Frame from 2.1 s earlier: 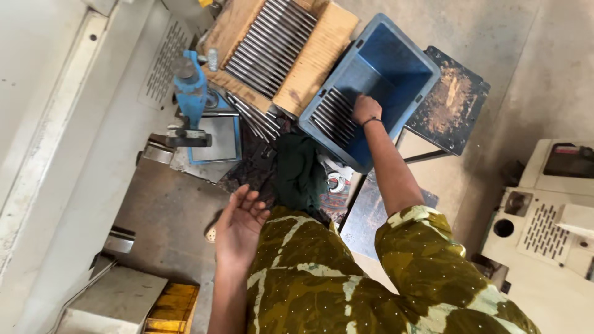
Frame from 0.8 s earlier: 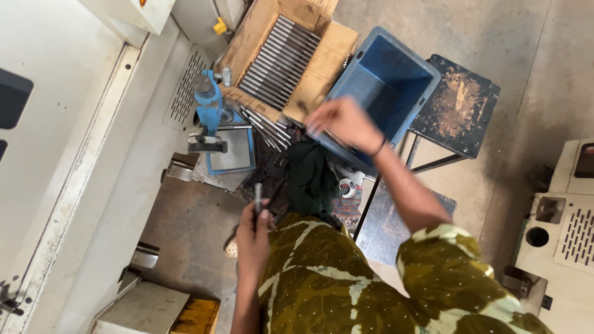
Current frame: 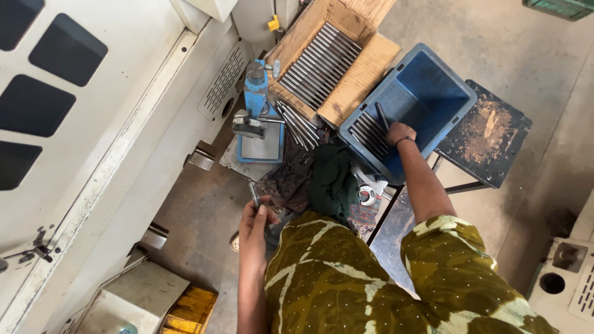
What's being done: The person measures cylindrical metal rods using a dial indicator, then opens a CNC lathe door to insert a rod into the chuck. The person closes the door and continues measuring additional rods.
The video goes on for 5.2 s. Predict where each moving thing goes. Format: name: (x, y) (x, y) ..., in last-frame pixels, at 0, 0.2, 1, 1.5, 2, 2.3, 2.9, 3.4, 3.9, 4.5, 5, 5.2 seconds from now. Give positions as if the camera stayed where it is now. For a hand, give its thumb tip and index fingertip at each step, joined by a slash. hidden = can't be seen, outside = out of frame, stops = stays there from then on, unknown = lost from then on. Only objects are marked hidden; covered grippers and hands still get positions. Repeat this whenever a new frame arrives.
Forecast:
steel rod with stepped end: (256, 199) (251, 209) (204, 254) outside outside outside outside outside outside outside outside outside
steel rod with stepped end: (383, 119) (389, 128) (260, 196) outside outside outside outside outside outside outside outside outside
left hand: (263, 207)/(268, 199) (255, 217)/(265, 209) (213, 242)/(223, 256) (193, 326)/(180, 314) outside outside outside outside outside outside outside outside
right hand: (386, 131)/(390, 127) (392, 131)/(396, 131) (269, 186)/(258, 182) outside outside outside outside outside outside outside outside outside

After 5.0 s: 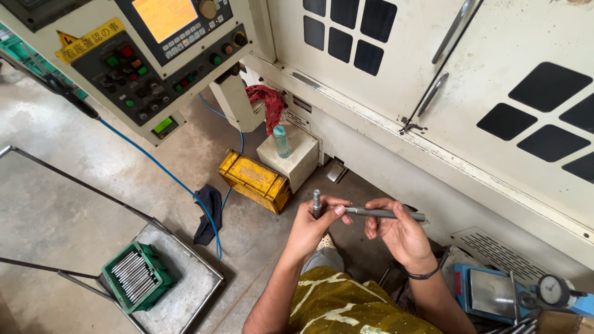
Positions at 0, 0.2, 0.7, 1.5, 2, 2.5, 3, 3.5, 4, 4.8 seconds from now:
steel rod with stepped end: (316, 204) (314, 202) (317, 200) (310, 207) (310, 205) (319, 180) (317, 147) (327, 94) (316, 36) (307, 27)
steel rod with stepped end: (384, 213) (380, 210) (379, 210) (374, 213) (376, 212) (380, 188) (371, 160) (368, 105) (353, 45) (330, 38)
left hand: (342, 209)/(348, 205) (337, 204)/(346, 202) (337, 202)/(348, 201) (334, 213)/(340, 206) (335, 210)/(339, 205) (340, 186)/(339, 187) (336, 156)/(337, 154) (341, 98)/(347, 99) (331, 35)/(334, 38) (319, 28)/(328, 30)
right hand: (400, 202)/(370, 208) (395, 200)/(368, 206) (393, 199)/(368, 204) (387, 203)/(363, 207) (385, 204)/(364, 207) (389, 180)/(368, 184) (378, 154)/(359, 156) (383, 102)/(365, 102) (360, 42)/(347, 43) (340, 32)/(327, 33)

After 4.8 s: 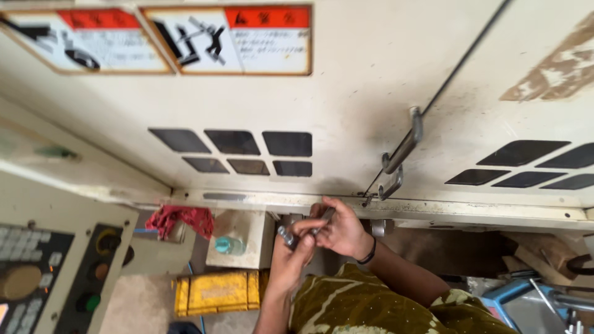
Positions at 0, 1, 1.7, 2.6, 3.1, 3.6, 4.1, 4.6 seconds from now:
steel rod with stepped end: (288, 238) (290, 276) (282, 264) (273, 266) (288, 268) (292, 269) (291, 268) (293, 284)
steel rod with stepped end: (321, 221) (332, 249) (335, 241) (343, 236) (348, 246) (352, 248) (354, 253) (362, 268)
left hand: (311, 235)/(321, 223) (314, 266)/(318, 249) (314, 256)/(319, 238) (305, 255)/(307, 237) (320, 262)/(327, 251) (320, 264)/(332, 255) (319, 264)/(331, 254) (321, 277)/(331, 261)
right hand: (326, 199)/(315, 218) (347, 221)/(324, 248) (359, 207)/(331, 238) (358, 204)/(344, 235) (360, 214)/(350, 247) (362, 217)/(355, 249) (370, 223)/(361, 255) (379, 236)/(371, 273)

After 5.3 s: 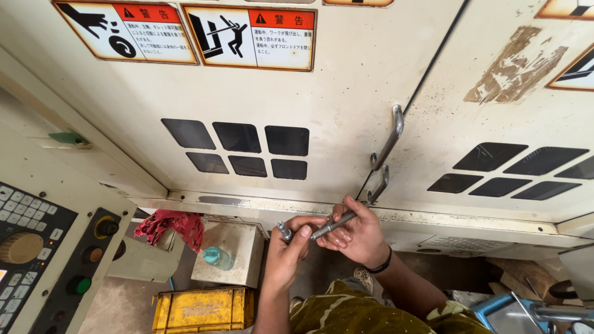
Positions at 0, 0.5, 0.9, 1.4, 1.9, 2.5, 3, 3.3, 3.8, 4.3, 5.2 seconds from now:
steel rod with stepped end: (285, 233) (286, 234) (290, 236) (309, 212) (337, 237) (337, 256) (337, 258) (364, 273) (461, 315) (465, 305) (471, 291)
steel rod with stepped end: (338, 223) (337, 223) (339, 220) (327, 208) (325, 219) (337, 219) (337, 215) (357, 222) (432, 253) (463, 291) (512, 291)
left hand: (308, 227)/(321, 221) (311, 232)/(323, 225) (319, 236)/(327, 225) (315, 217)/(317, 205) (348, 241)/(344, 227) (335, 248)/(348, 253) (339, 259)/(349, 255) (361, 272)/(375, 268) (476, 330)/(464, 312) outside (468, 282)/(463, 266)
right hand: (350, 197)/(340, 220) (348, 197)/(340, 219) (347, 196)/(340, 216) (334, 211)/(316, 204) (332, 225)/(320, 223) (337, 217)/(326, 217) (338, 214)/(324, 213) (359, 222)/(345, 220) (433, 252)/(417, 248) (463, 287)/(446, 284) (506, 284)/(489, 265)

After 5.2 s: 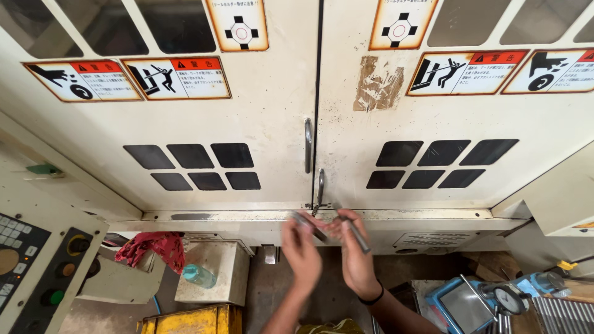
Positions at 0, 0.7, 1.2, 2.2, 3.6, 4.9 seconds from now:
steel rod with stepped end: (310, 227) (284, 160) (263, 155) (129, 139) (69, 133) (65, 136)
steel rod with stepped end: (352, 229) (377, 242) (352, 238) (290, 192) (215, 128) (210, 104)
cream sliding lathe door with long handle: (172, 109) (170, 117) (145, 113) (66, 110) outside outside
left hand: (306, 221)/(305, 211) (298, 154)/(309, 158) (275, 153)/(278, 165) (138, 131)/(152, 144) (67, 118)/(79, 129) (64, 119)/(75, 130)
right hand: (346, 224)/(338, 214) (372, 248)/(363, 238) (332, 242)/(324, 232) (260, 167)/(253, 171) (200, 81)/(192, 82) (177, 86)/(184, 78)

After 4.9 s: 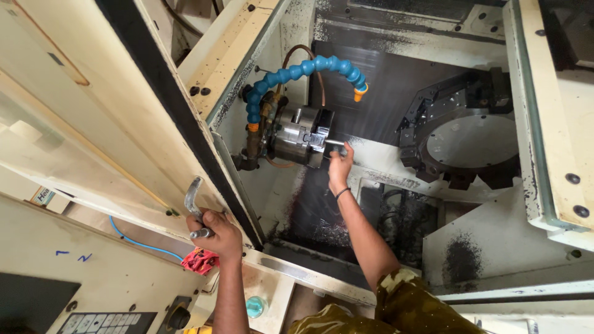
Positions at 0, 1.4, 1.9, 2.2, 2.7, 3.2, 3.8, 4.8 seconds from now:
steel rod with stepped end: (201, 234) (189, 240) (167, 264) (258, 307) outside outside outside outside
steel rod with stepped end: (334, 143) (330, 146) (313, 158) (313, 158) (313, 158) (313, 158) (313, 158) hidden
machined steel rod: hidden (323, 191) (388, 271) outside outside outside hidden hidden
cream sliding lathe door with long handle: (102, 139) (105, 132) (147, 195) (170, 215) (206, 245) (206, 245) (206, 245) hidden
left hand: (207, 212)/(212, 218) (193, 218)/(200, 219) (178, 246)/(166, 242) unknown
right hand: (335, 146)/(345, 135) (326, 157)/(336, 141) (371, 223)/(365, 215) outside outside outside outside outside

